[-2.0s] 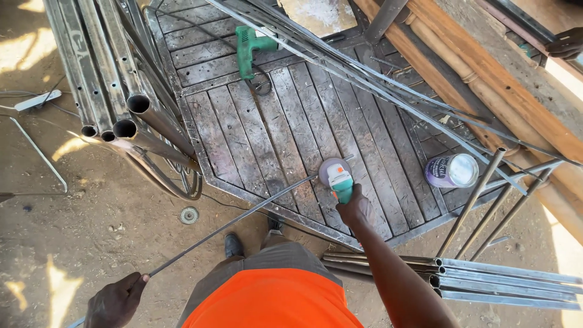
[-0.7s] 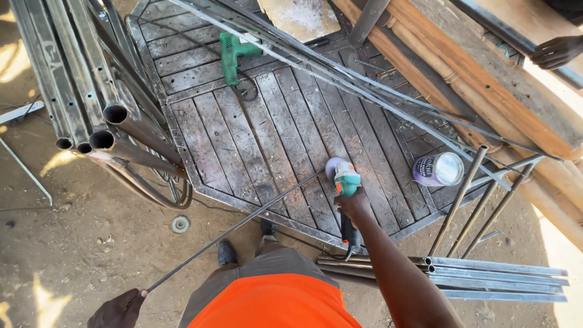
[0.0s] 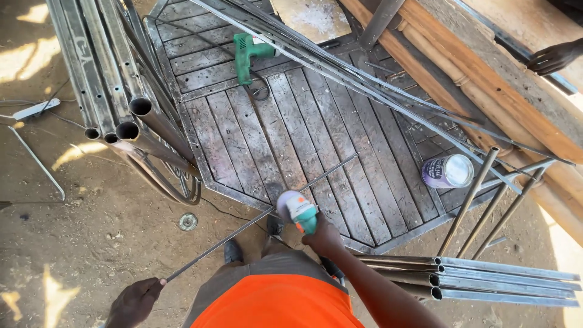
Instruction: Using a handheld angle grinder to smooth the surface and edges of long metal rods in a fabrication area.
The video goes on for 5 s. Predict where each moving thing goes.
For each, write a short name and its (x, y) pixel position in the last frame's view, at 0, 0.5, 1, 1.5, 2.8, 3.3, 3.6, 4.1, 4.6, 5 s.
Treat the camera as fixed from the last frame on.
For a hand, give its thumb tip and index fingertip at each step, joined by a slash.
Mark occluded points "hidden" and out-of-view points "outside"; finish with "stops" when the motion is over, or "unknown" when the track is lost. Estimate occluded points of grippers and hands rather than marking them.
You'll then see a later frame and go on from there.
teal and white angle grinder: (304, 217) (332, 205) (346, 191) (320, 208) (336, 249) (354, 260) (358, 257) (351, 246) (359, 245) (353, 253)
long thin flat metal rod: (232, 236) (229, 238) (233, 233) (239, 230) (286, 196) (310, 183) (291, 191) (281, 197) (256, 220) (269, 215)
left hand: (164, 279)/(150, 299) (166, 274)/(153, 296) (166, 273)/(153, 293) (168, 273)/(154, 294) (236, 220)/(223, 236) (286, 198)/(279, 201) (280, 192)/(276, 192) (281, 197)/(277, 191) (222, 238)/(217, 229) (203, 259)/(188, 229)
right hand: (304, 241)/(315, 218) (321, 224)/(336, 207) (335, 208)/(346, 196) (312, 229)/(324, 210) (318, 266)/(333, 248) (340, 277)/(350, 256) (345, 276)/(355, 253) (334, 263)/(347, 246) (338, 263)/(351, 255) (331, 268)/(344, 262)

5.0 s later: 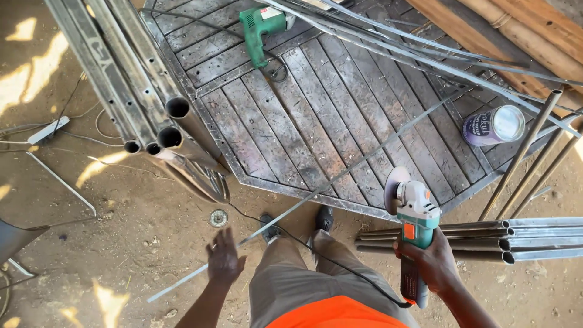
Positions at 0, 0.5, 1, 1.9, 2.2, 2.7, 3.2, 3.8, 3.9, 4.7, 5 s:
teal and white angle grinder: (416, 228) (403, 235) (407, 223) (373, 164) (356, 174) (336, 196) (299, 222) (275, 240) (292, 224) (346, 188) (366, 168)
long thin flat metal rod: (305, 200) (298, 203) (289, 207) (300, 207) (289, 217) (271, 229) (236, 250) (231, 258) (234, 257) (265, 232) (267, 233)
left hand: (248, 253)/(227, 226) (199, 260)/(198, 255) (179, 297)/(178, 306) (174, 307)/outside (176, 298)/(174, 320) (177, 292)/(172, 314) (180, 286)/(173, 308) (178, 295)/(177, 310) (176, 296)/(176, 312) (175, 296)/(168, 321) (174, 298)/(168, 323)
right hand: (395, 247)/(407, 238) (380, 254)/(393, 240) (384, 243)/(401, 225) (374, 186)/(385, 160) (365, 196)/(371, 173) (345, 218)/(349, 197) (312, 244)/(312, 215) (295, 261)/(290, 226) (306, 249)/(306, 222) (359, 210)/(363, 189) (374, 193)/(380, 173)

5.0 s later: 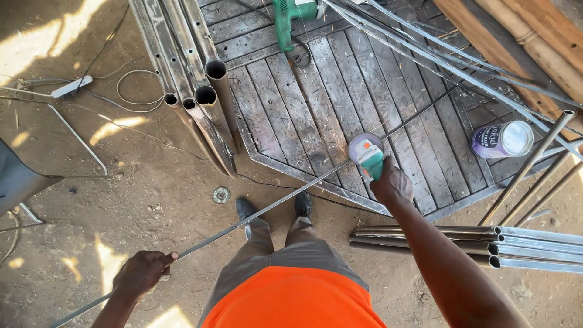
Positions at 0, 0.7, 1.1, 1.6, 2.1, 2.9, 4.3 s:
teal and white angle grinder: (371, 159) (378, 155) (329, 187) (403, 141) (393, 147) (270, 211) (253, 217)
long thin flat metal rod: (269, 208) (273, 207) (279, 202) (279, 204) (278, 196) (235, 219) (257, 191)
left hand: (177, 252)/(169, 274) (177, 254)/(172, 275) (176, 253)/(173, 274) (174, 263)/(166, 287) (172, 262)/(162, 281) (181, 248)/(172, 268) (173, 236)/(177, 246)
right hand: (375, 184)/(384, 167) (383, 178)/(392, 158) (339, 210)/(345, 188) (402, 164)/(418, 145) (390, 167)/(406, 153) (282, 230)/(280, 203) (265, 241)/(267, 215)

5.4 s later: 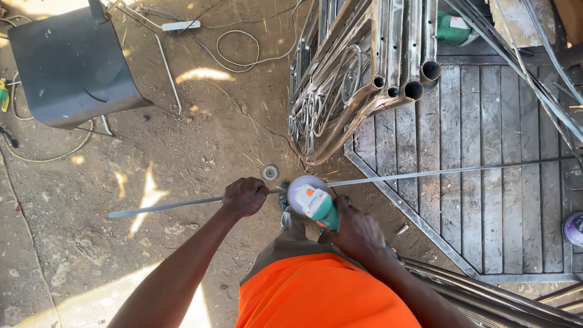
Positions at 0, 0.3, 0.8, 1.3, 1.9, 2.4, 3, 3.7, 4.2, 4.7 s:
teal and white angle grinder: (320, 207) (375, 202) (365, 200) (338, 204) (333, 207) (393, 200) (347, 195) (327, 204) (403, 193) (391, 199)
long thin flat metal rod: (346, 183) (337, 185) (328, 188) (351, 184) (346, 187) (342, 188) (358, 178) (347, 182) (346, 187) (335, 195)
left hand: (262, 190)/(262, 201) (262, 192)/(260, 204) (262, 193)/(262, 204) (261, 193)/(259, 207) (261, 200)/(264, 209) (257, 200)/(256, 209) (262, 195)/(256, 203) (264, 185)/(261, 200) (262, 200)/(260, 214) (254, 207)/(254, 220)
right hand: (332, 234)/(334, 207) (380, 231)/(389, 209) (373, 229)/(380, 203) (347, 232)/(352, 199) (340, 233)/(346, 204) (395, 228)/(404, 210) (357, 221)/(360, 195) (339, 230)/(344, 198) (404, 221)/(415, 200) (395, 224)/(405, 202)

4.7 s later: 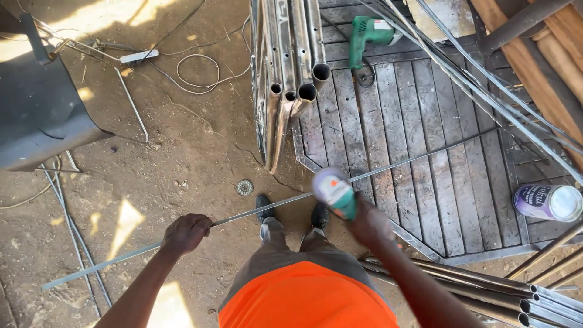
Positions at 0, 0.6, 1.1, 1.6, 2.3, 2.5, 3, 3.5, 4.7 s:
teal and white angle grinder: (341, 197) (341, 198) (402, 199) (432, 225) (440, 238) (439, 241) (442, 243) (410, 260) (468, 250)
long thin flat metal rod: (287, 200) (292, 202) (305, 201) (338, 188) (372, 178) (384, 180) (334, 185) hidden (279, 177)
left hand: (206, 223)/(208, 236) (210, 226)/(208, 242) (243, 232)/(225, 238) (263, 232)/(254, 227) (311, 209)/(316, 210) (329, 208)/(334, 195) (264, 227)/(250, 233) unknown
right hand: (346, 221)/(355, 198) (350, 215)/(359, 196) (400, 223)/(414, 206) (416, 245)/(433, 236) (426, 255)/(441, 241) (425, 258)/(440, 244) (423, 257)/(435, 251) (394, 279)/(407, 267) (443, 264)/(460, 256)

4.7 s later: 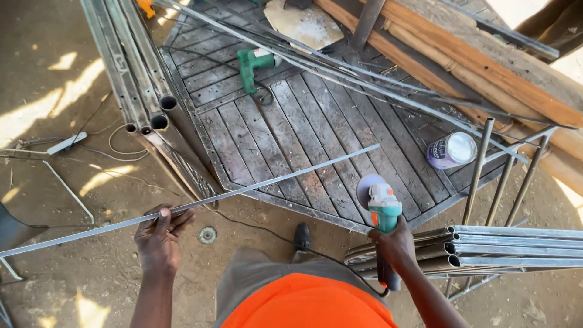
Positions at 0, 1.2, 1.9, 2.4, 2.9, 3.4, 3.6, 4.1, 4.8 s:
teal and white angle grinder: (385, 214) (285, 191) (319, 175) (311, 176) (295, 180) (287, 187) (316, 180) (367, 166) (376, 168)
long thin flat metal rod: (187, 207) (173, 201) (172, 213) (171, 217) (173, 218) (171, 216) (172, 216) (183, 211) (187, 209)
left hand: (167, 210)/(170, 207) (166, 201)/(171, 199) (160, 214)/(166, 212) (158, 218)/(164, 215) (157, 220)/(163, 218) (156, 219)/(162, 216) (155, 219)/(161, 217) (150, 219)/(156, 217) (148, 218)/(152, 217)
right hand: (369, 235)/(383, 222) (298, 210)/(299, 192) (324, 198)/(329, 179) (319, 199)/(323, 181) (308, 200)/(310, 183) (301, 207)/(305, 187) (329, 201)/(331, 181) (362, 186)/(377, 175) (369, 186)/(386, 178)

